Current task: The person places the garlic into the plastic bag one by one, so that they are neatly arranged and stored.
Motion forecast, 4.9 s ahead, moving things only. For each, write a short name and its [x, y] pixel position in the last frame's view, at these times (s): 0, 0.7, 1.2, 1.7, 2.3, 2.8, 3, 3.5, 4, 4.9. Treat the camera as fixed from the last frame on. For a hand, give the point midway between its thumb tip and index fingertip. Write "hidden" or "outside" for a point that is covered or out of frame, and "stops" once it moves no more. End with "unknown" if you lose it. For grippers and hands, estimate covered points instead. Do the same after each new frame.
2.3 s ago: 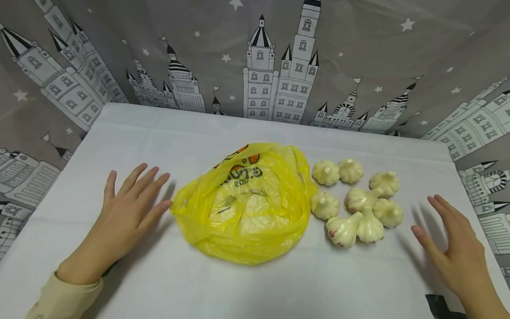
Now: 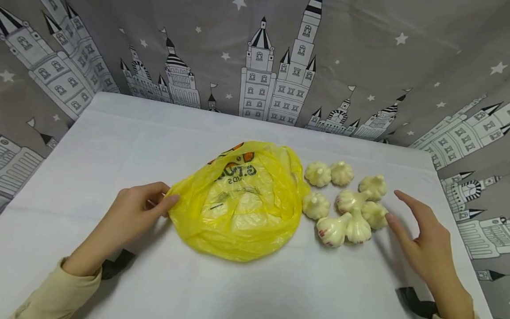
white garlic bulb: [375, 214] [375, 214] [372, 211] [374, 212] [389, 203] [387, 194] [387, 192] [349, 187] [315, 182] [237, 188]
right hand: [381, 203] [370, 202] [367, 208] [371, 208] [387, 196] [388, 186] [386, 185] [346, 179] [306, 175] [225, 181]

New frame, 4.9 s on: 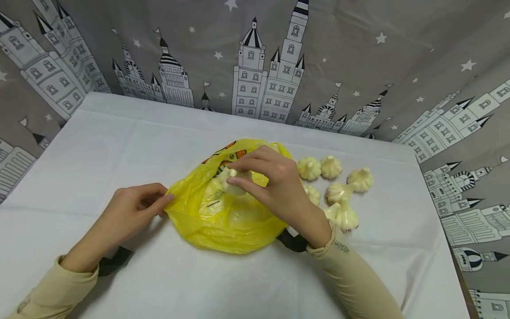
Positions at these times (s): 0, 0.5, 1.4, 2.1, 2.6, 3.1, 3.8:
white garlic bulb: [233, 182] [213, 198] [211, 204] stops
right hand: [221, 176] [197, 195] [195, 200] [199, 198] [214, 208] [265, 200] [356, 174]

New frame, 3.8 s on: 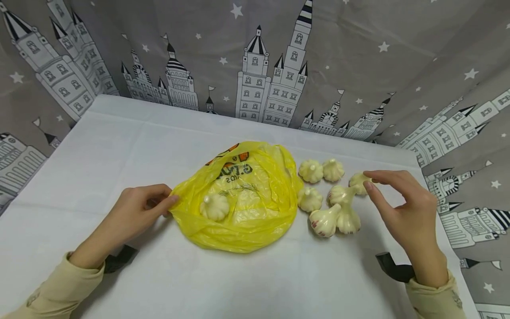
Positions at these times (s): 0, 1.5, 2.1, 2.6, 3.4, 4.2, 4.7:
white garlic bulb: [347, 220] [349, 216] [350, 218] [367, 214] [365, 205] [345, 193] [318, 182]
right hand: [356, 179] [334, 199] [337, 202] [357, 197] [359, 188] [341, 177] [313, 166]

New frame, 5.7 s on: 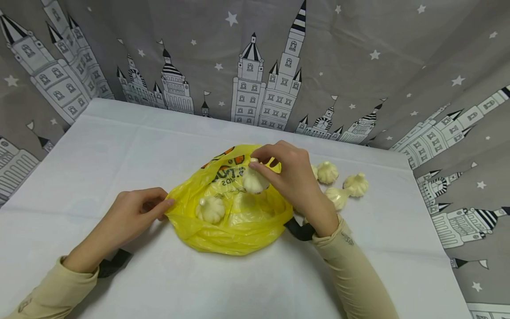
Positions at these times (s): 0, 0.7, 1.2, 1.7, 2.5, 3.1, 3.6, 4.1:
white garlic bulb: [255, 179] [236, 179] [226, 184] [224, 186] [225, 185] [221, 183] stops
right hand: [242, 162] [223, 162] [211, 171] [208, 175] [212, 171] [210, 170] [204, 175] [207, 170]

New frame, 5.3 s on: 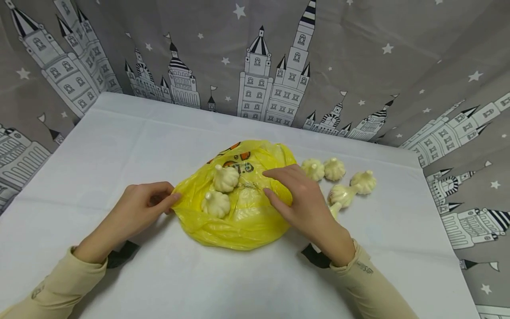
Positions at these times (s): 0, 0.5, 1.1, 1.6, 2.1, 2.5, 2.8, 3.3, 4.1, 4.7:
purple-streaked garlic bulb: [324, 220] [324, 220] [324, 220] [324, 220] [322, 221] [321, 223] [319, 225] [317, 229] [305, 217] [280, 189]
right hand: [255, 183] [293, 187] [332, 187] [326, 198] [322, 206] [320, 208] [320, 210] [320, 216] [309, 205] [282, 175]

